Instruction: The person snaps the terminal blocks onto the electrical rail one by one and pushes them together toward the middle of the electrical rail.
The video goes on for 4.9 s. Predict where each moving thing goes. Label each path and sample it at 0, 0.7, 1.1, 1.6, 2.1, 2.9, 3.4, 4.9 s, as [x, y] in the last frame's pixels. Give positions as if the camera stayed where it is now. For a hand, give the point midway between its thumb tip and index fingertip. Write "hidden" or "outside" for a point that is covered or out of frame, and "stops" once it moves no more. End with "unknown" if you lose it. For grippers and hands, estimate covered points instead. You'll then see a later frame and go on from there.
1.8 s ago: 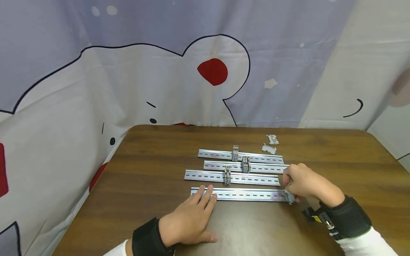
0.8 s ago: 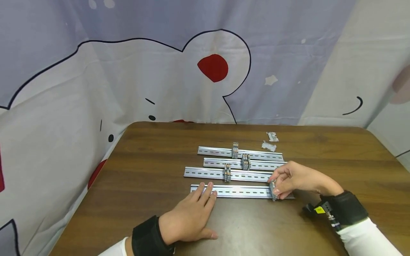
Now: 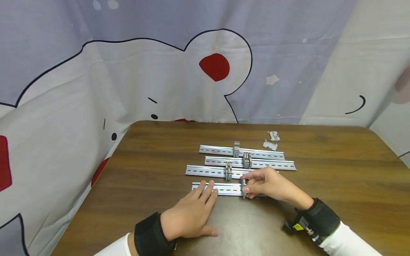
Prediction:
gray terminal block: [270, 145] [270, 145] [270, 145] [268, 144] [266, 143] [266, 144] hidden [276, 162]
right hand: [240, 182] [236, 183] [235, 181] [248, 145] [260, 142] [265, 145] [269, 141] [270, 158]

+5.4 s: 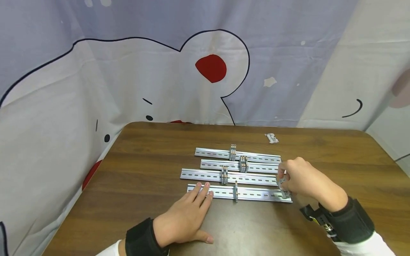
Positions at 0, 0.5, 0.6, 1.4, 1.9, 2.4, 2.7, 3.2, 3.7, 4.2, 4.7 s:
gray terminal block: [283, 187] [290, 196] [289, 196] [287, 196] [288, 194] [279, 193] [267, 192] [252, 191] [241, 191] stops
right hand: [277, 183] [285, 189] [287, 188] [284, 188] [285, 188] [277, 189] [264, 188] [250, 187] [238, 186] stops

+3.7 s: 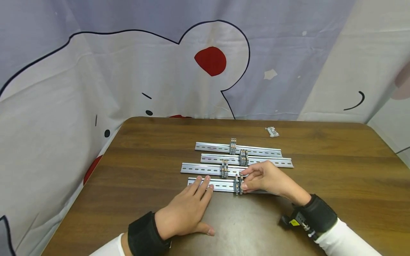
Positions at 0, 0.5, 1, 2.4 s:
right hand: [239, 180] [236, 180] [236, 178] [269, 131]

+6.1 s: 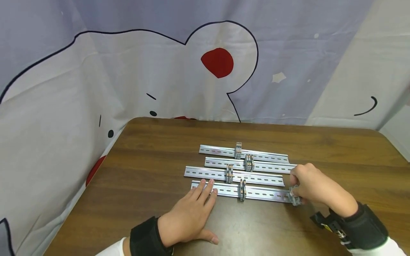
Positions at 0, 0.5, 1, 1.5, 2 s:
gray terminal block: [295, 197] [295, 196] [293, 195] [278, 193] [266, 191]
right hand: [289, 189] [286, 189] [291, 190] [277, 189] [267, 188]

